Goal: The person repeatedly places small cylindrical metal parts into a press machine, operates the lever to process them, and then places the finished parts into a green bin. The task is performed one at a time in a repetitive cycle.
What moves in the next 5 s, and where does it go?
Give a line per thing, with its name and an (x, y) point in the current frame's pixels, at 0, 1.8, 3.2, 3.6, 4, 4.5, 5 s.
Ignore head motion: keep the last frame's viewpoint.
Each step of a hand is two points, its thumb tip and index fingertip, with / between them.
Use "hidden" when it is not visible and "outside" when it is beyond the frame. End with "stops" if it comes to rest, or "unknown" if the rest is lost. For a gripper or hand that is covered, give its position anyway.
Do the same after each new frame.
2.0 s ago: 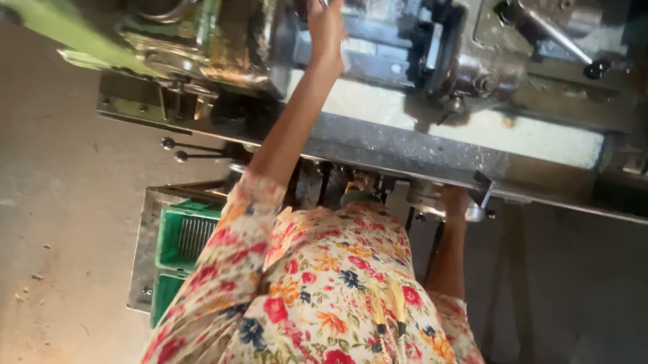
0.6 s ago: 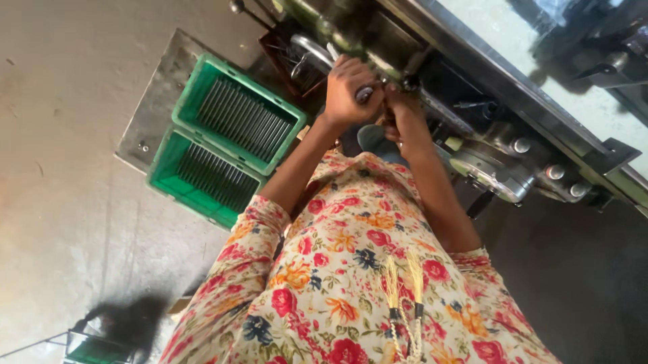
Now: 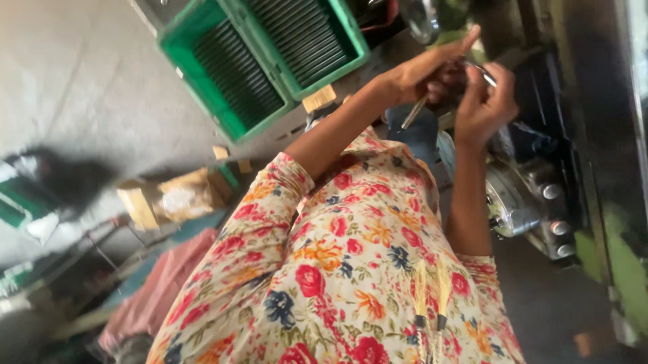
steel rod: hidden hidden hidden (481, 96) (412, 123) (404, 113) (395, 101)
small metal clamp collar with pin: (483, 73) (488, 212) (453, 176) (489, 83) (462, 111) (444, 84) (425, 56)
right hand: (479, 68)/(490, 66) (481, 203)/(485, 202) (455, 173)/(459, 174) (496, 90)/(497, 93) (471, 120)/(475, 118) (433, 147)/(405, 146) (463, 101)/(464, 98)

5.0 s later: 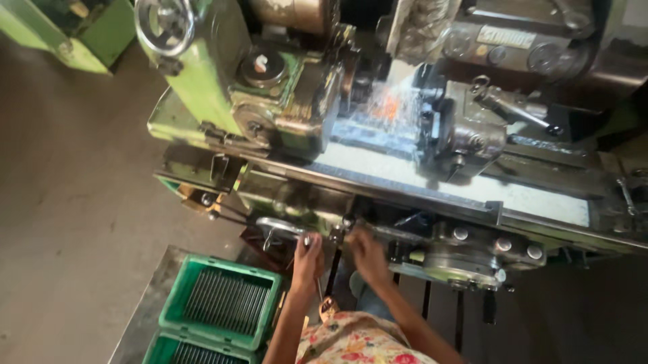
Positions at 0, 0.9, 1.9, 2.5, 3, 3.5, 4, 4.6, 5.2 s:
steel rod: hidden hidden hidden hidden (395, 96) (395, 96) (396, 106) (396, 116) (392, 114)
steel rod: (316, 275) (321, 298) (368, 232) (390, 196) (387, 137) (405, 119) (396, 121) (392, 116) (392, 114)
small metal clamp collar with pin: (307, 241) (335, 261) (363, 202) (402, 162) (381, 112) (378, 111) (378, 109) stops
small metal clamp collar with pin: hidden hidden hidden hidden (370, 92) (370, 92) (367, 98) (372, 113) (367, 111)
steel lever with black ball knob: (522, 113) (522, 113) (522, 113) (522, 113) (520, 127) (516, 129) (505, 134) (517, 125) (518, 126)
left hand: (318, 236)/(317, 236) (345, 262)/(341, 271) (377, 203)/(376, 216) (414, 164)/(402, 179) (396, 106)/(393, 111) (395, 88)/(392, 91) (390, 87)/(387, 90) (383, 100)/(380, 103) (378, 95)/(378, 99)
right hand: (350, 239)/(350, 238) (364, 269)/(355, 264) (390, 203)/(401, 203) (440, 175)/(444, 180) (528, 145)/(551, 145) (541, 152)/(550, 154) (527, 163)/(534, 164) (545, 143)/(549, 145) (542, 146)/(550, 149)

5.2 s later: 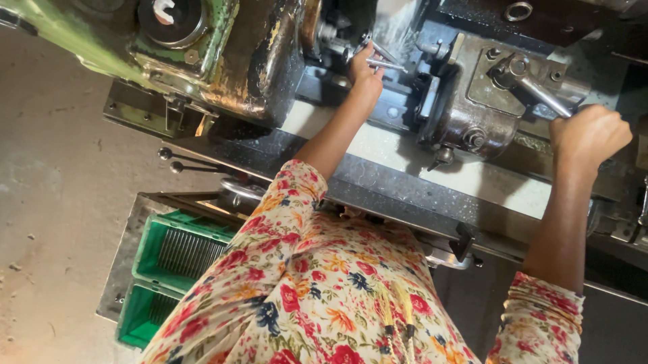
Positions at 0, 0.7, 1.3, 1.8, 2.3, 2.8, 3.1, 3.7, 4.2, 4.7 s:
steel rod: (379, 63) (384, 58) (378, 48) (381, 45) (316, 87) (240, 135) (221, 190) (268, 215) (258, 233) (261, 234)
steel rod: (386, 55) (393, 48) (387, 41) (388, 37) hidden hidden hidden hidden hidden hidden
small metal clamp collar with pin: (347, 55) (352, 56) (342, 50) (347, 45) (298, 84) (244, 128) (223, 185) (269, 212) (279, 238) (261, 231)
steel lever with black ball knob: (546, 97) (544, 97) (544, 97) (527, 108) (539, 103) stops
left hand: (369, 24)/(369, 29) (369, 23)/(371, 28) (361, 18)/(366, 21) (363, 7)/(371, 11) unknown
right hand: (572, 121)/(581, 126) (569, 120)/(584, 125) (573, 123)/(583, 128) (545, 140)/(556, 141) (572, 146)/(617, 137) (425, 213)/(438, 207) (401, 204)/(406, 192) (307, 203)/(302, 209) (308, 217)/(305, 230) (296, 216)/(293, 227)

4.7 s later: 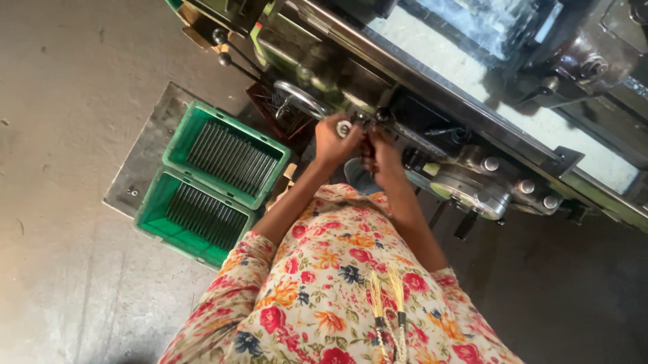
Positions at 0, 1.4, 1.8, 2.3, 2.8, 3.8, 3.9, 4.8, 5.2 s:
steel rod: (343, 130) (249, 145) (267, 174) hidden hidden hidden hidden hidden hidden
steel rod: hidden hidden hidden hidden hidden (350, 165) (352, 163) (338, 154) (340, 169)
small metal clamp collar with pin: (344, 128) (447, 185) (443, 190) (441, 192) (444, 189) (384, 136) (380, 136) (348, 124) (357, 140)
left hand: (355, 127)/(347, 125) (250, 151)/(245, 134) (265, 176)/(268, 167) (223, 220)/(216, 207) (226, 212)/(223, 204) (368, 124)/(374, 123) (366, 125)/(374, 126) (358, 128)/(354, 127) (366, 142)/(365, 145)
right hand: (370, 128)/(365, 138) (434, 178)/(439, 178) (430, 186)/(434, 185) (428, 188)/(434, 187) (433, 188)/(437, 188) (381, 134)/(384, 132) (381, 136)/(384, 133) (382, 143)/(381, 140) (375, 153)/(377, 147)

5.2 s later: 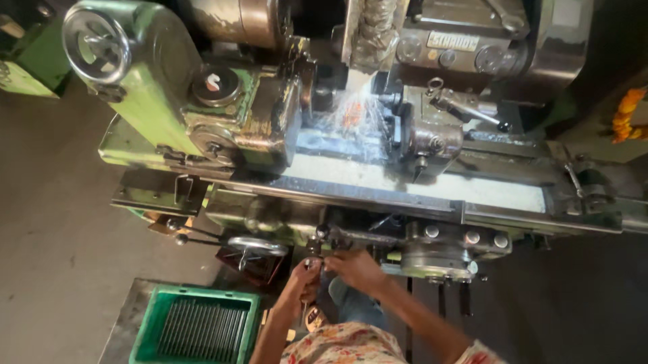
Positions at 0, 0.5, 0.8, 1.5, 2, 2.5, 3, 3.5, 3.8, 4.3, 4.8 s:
steel rod: hidden hidden hidden hidden (362, 93) (362, 93) (362, 93) (362, 93) (362, 110) stops
steel rod: (305, 298) (320, 287) (327, 277) (351, 212) (343, 199) (355, 143) (367, 122) (366, 114) (361, 126) (361, 113) (361, 113)
small metal clamp collar with pin: hidden hidden hidden hidden hidden (334, 100) (334, 100) (334, 100) (338, 108) (333, 122) (333, 124)
small metal clamp collar with pin: (309, 264) (321, 252) (324, 242) (357, 184) (348, 166) (343, 118) (341, 112) (339, 107) stops
steel lever with black ball knob: (474, 112) (474, 112) (474, 112) (474, 112) (474, 112) (472, 120) (472, 123) (471, 127) (466, 130) (473, 123) (474, 124)
left hand: (317, 262)/(319, 265) (333, 252)/(336, 262) (337, 244)/(336, 253) (363, 187)/(350, 206) (354, 172)/(349, 186) (351, 120)/(353, 122) (360, 93)/(358, 97) (358, 92)/(353, 95) (352, 91)/(352, 97) (342, 98)/(340, 98) (341, 98)/(341, 99)
right hand: (330, 268)/(329, 263) (350, 254)/(347, 242) (356, 243)/(359, 236) (386, 196)/(392, 194) (415, 182)/(417, 177) (474, 136)/(503, 134) (490, 139)/(501, 137) (489, 146)/(502, 144) (481, 157)/(492, 155) (497, 136)/(507, 135) (496, 139)/(504, 138)

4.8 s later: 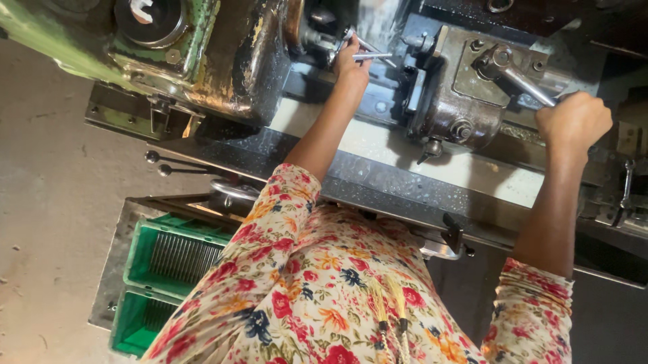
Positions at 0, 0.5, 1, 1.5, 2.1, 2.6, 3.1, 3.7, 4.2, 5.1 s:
steel rod: (368, 56) (370, 58) (360, 44) (365, 38) (369, 40) (230, 121) (197, 205) (257, 229) (235, 259) (206, 270)
steel rod: (373, 51) (377, 51) (367, 38) (374, 34) (370, 27) (370, 27) (370, 27) hidden hidden hidden
small metal clamp collar with pin: (334, 59) (336, 57) (328, 46) (331, 50) (333, 49) (240, 112) (208, 193) (278, 213) (274, 253) (336, 244)
small metal clamp collar with pin: (348, 34) (353, 36) (344, 23) (340, 26) (333, 19) (333, 19) (333, 19) hidden hidden hidden
left hand: (353, 15)/(354, 16) (358, 18)/(359, 18) (345, 8)/(347, 13) (347, 11)/(353, 8) (346, 14)/(349, 14) (264, 120)/(247, 105) (222, 185)/(222, 192) (295, 201)/(287, 208) (288, 236)/(278, 240) (222, 259)/(217, 248)
right hand: (551, 110)/(564, 111) (554, 109)/(565, 108) (554, 111)/(566, 107) (554, 114)/(566, 116) (542, 111)/(573, 112) (443, 212)/(436, 219) (349, 199)/(351, 203) (315, 203)/(305, 214) (304, 226)/(306, 237) (336, 235)/(343, 232)

